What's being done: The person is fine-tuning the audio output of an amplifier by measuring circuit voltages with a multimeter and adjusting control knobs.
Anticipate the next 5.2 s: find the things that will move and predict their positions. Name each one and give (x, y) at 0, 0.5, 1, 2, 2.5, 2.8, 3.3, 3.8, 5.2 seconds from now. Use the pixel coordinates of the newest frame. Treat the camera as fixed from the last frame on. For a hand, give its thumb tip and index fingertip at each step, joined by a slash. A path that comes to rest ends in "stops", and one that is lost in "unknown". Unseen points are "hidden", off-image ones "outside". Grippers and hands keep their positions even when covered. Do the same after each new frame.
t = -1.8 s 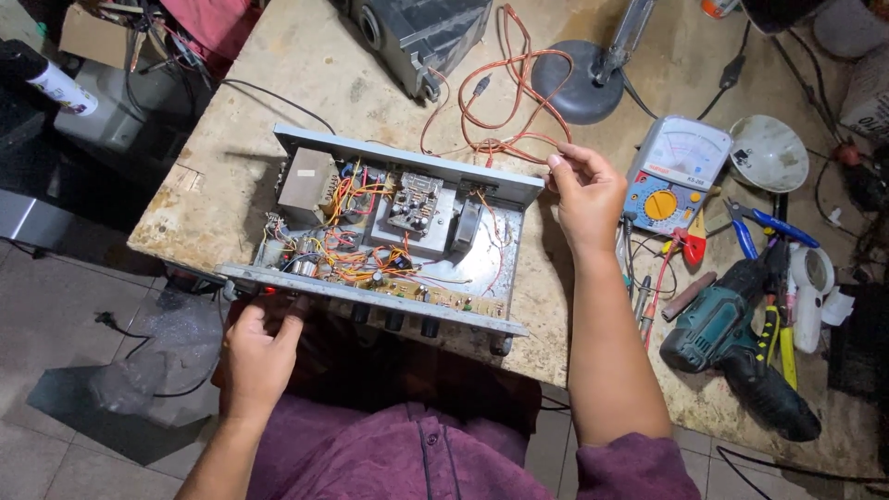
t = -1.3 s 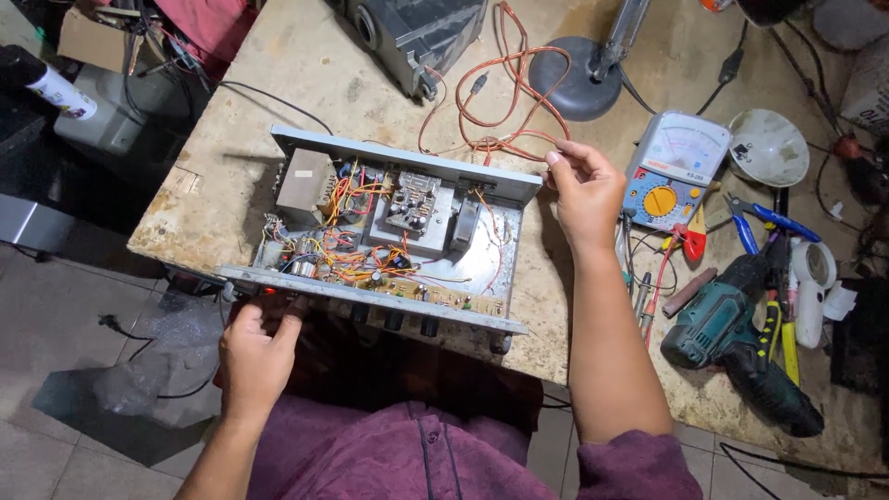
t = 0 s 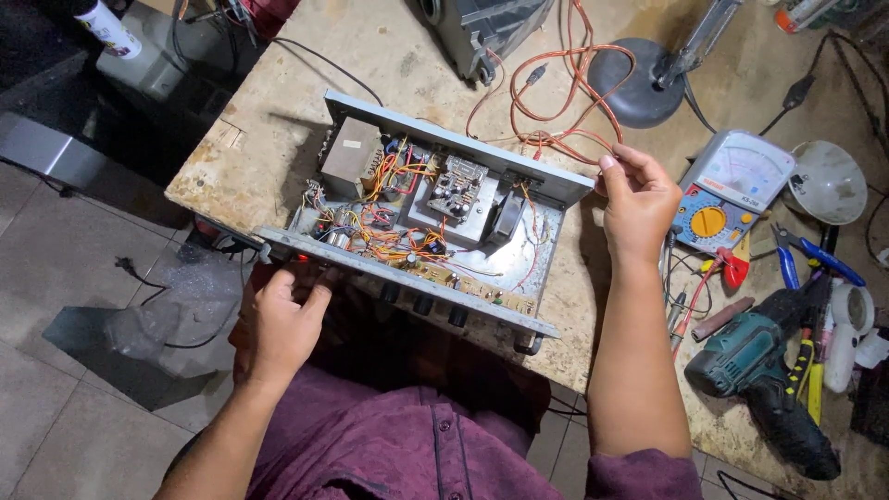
coiled red audio cable: (567, 97) (565, 94) (563, 99) (564, 115) (567, 125) stops
left hand: (322, 282)/(316, 285) (324, 279)/(316, 282) (320, 282)/(313, 286) (304, 273)/(303, 280) (200, 105)/(167, 98) unknown
right hand: (607, 158)/(618, 146) (606, 157)/(617, 146) (605, 156)/(616, 145) (604, 156)/(611, 148) (609, 160)/(613, 151) (591, 172)/(601, 147) (611, 151)/(628, 134) (485, 231)/(487, 212) (598, 272)/(615, 249)

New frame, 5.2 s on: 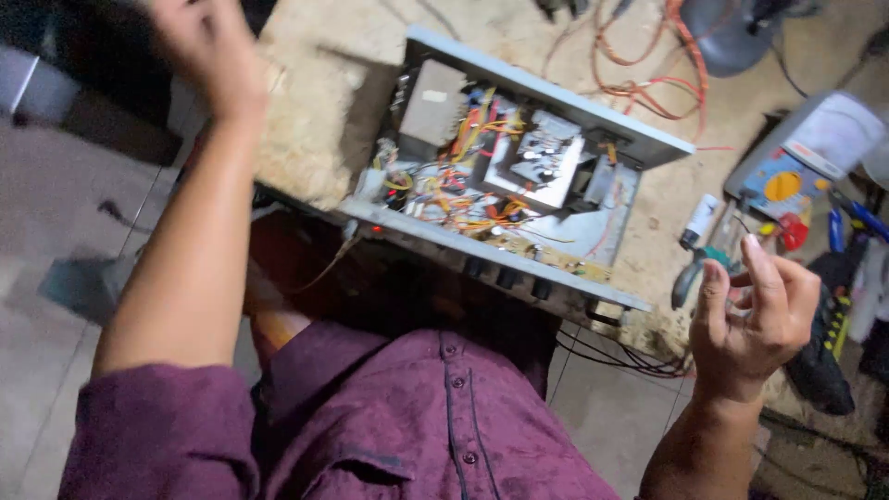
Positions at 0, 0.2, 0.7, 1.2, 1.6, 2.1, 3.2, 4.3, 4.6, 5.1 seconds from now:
multimeter probe with black lead: (732, 309) (732, 309) (732, 309) (732, 309) (717, 312) (766, 395) (462, 121) (473, 146) stops
multimeter probe with red lead: (759, 309) (759, 309) (759, 309) (746, 334) (732, 333) (793, 400) (712, 201) outside outside (841, 248)
left hand: (170, 3)/outside (187, 204)/(184, 205) (326, 253)/(326, 245) (346, 256)/(340, 250) (345, 257)/(341, 249) (371, 314)/(354, 296) (493, 125)/(497, 108) (502, 139)/(497, 123) (501, 139)/(495, 123) (499, 137)/(493, 115)
right hand: (722, 262)/(750, 242) (833, 325)/(874, 316) (705, 342)/(728, 331) (705, 336)/(739, 314) (703, 342)/(742, 319) (744, 405)/(828, 348) (652, 187)/(618, 163) (848, 191)/(884, 187) (830, 203)/(874, 198) (763, 244)/(805, 222)

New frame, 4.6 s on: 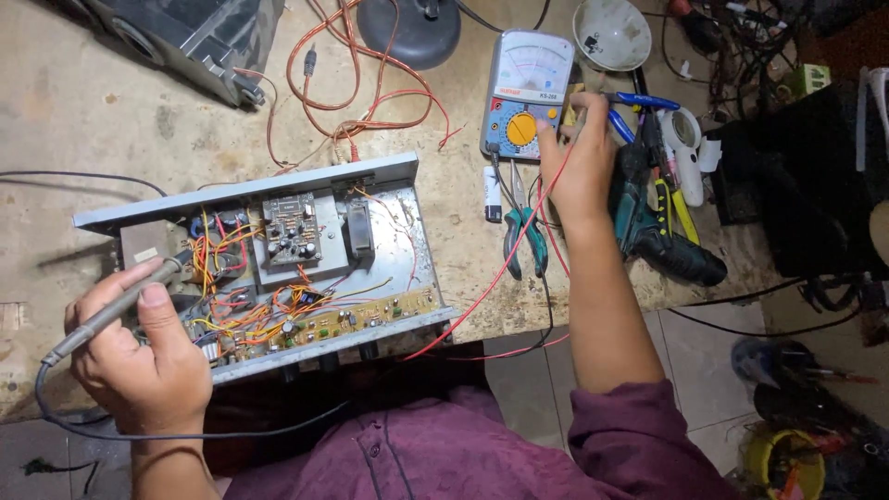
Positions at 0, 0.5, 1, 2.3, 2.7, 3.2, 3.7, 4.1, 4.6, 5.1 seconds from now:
multimeter probe with black lead: (118, 307) (70, 329) (77, 324) (129, 305) (129, 304) (133, 301) (128, 310) (128, 305) stops
multimeter probe with red lead: (579, 122) (526, 181) (248, 290) (231, 247) (235, 254) (236, 241) (233, 251) (228, 261) (228, 268) (227, 269)
left hand: (146, 283)/(145, 267) (88, 308)/(94, 282) (88, 310)/(79, 299) (142, 292)/(138, 288) (143, 292)/(135, 285) (148, 291)/(143, 281) (145, 297)/(142, 286) (139, 297)/(139, 286) (146, 295)/(137, 285) (148, 294)/(139, 285)
right hand: (543, 126)/(568, 104) (494, 201)/(501, 169) (261, 307)/(241, 293) (234, 259)/(223, 246) (235, 263)/(225, 250) (239, 250)/(236, 244) (234, 259)/(229, 253) (232, 267)/(224, 261) (230, 278)/(221, 268) (228, 276)/(222, 268)

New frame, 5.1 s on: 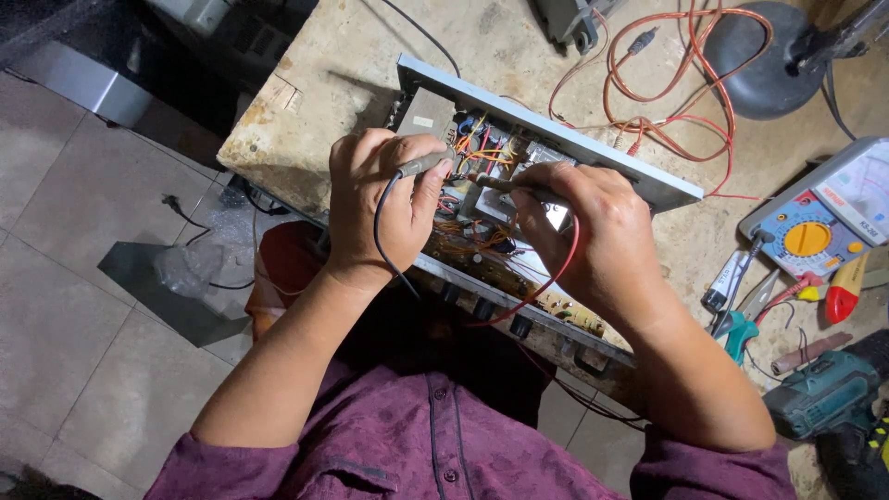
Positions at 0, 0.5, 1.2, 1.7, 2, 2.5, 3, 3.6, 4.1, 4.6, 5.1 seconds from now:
multimeter probe with red lead: (517, 189) (526, 179) (520, 171) (520, 172) (520, 171) (521, 172) (528, 178) (530, 179) (536, 179) stops
left hand: (444, 165)/(441, 152) (442, 176)/(438, 170) (442, 175)/(438, 169) (442, 175)/(438, 170) (443, 175)/(438, 171) (445, 172)/(440, 169) (448, 172)/(445, 166) (446, 172)/(444, 167) (448, 170)/(447, 163) (447, 166)/(443, 154) (445, 165)/(444, 150)
right hand: (516, 196)/(518, 187) (520, 187)/(520, 180) (519, 182)/(518, 172) (518, 183)/(516, 171) (517, 183)/(516, 172) (515, 184)/(515, 171) (527, 187)/(527, 169) (527, 188)/(524, 171) (523, 188)/(525, 169) (526, 192)/(527, 177) (525, 194)/(527, 180)

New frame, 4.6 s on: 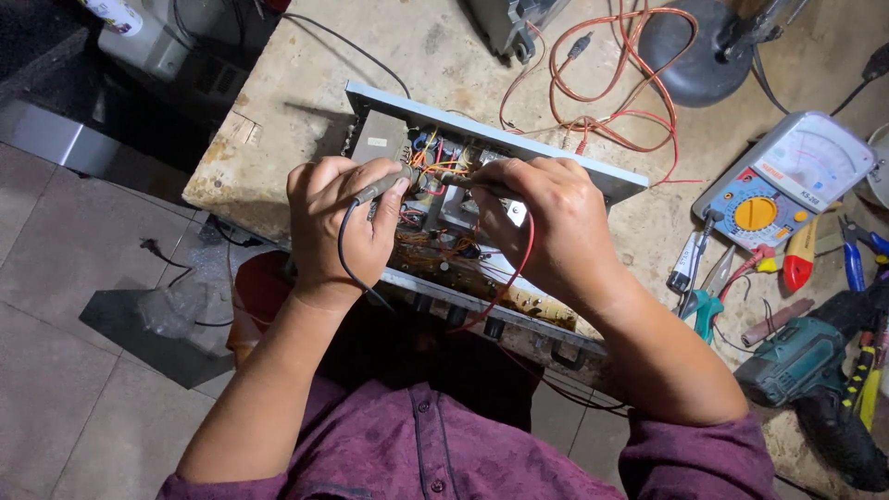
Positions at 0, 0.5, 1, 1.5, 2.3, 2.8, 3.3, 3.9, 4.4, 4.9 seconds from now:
multimeter probe with red lead: (492, 189) (487, 188) (477, 195) (481, 203) (507, 177) (488, 172) (484, 165) (505, 162) (490, 160) (486, 154)
right hand: (477, 198)/(476, 183) (477, 200)/(476, 186) (472, 204)/(471, 191) (472, 208)/(471, 196) (494, 188)/(492, 169) (485, 181)/(479, 165) (477, 177)/(473, 160) (501, 176)/(503, 159) (491, 174)/(486, 161) (488, 172)/(483, 156)

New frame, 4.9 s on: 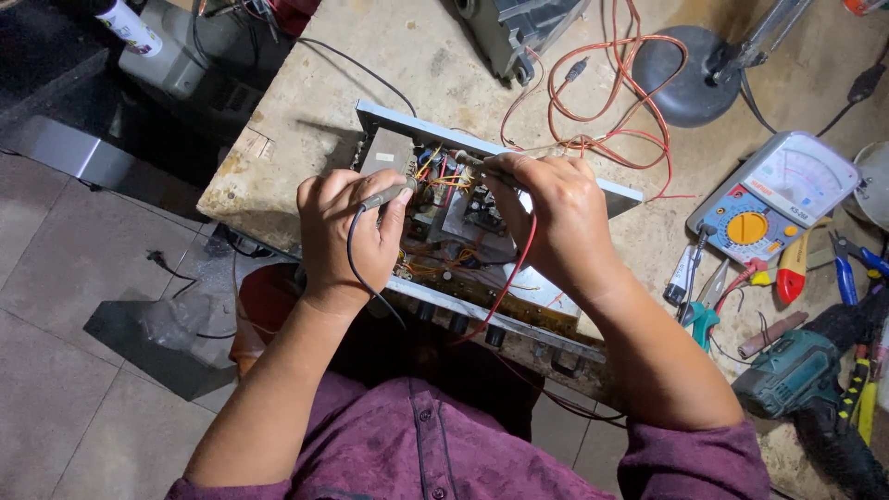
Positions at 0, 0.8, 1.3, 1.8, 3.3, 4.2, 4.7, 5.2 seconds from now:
right hand: (491, 184)/(486, 170) (481, 188)/(478, 170) (482, 188)/(477, 170) (478, 187)/(474, 169) (492, 185)/(486, 170) (485, 184)/(480, 165) (489, 168)/(489, 152) (494, 162)/(495, 147)

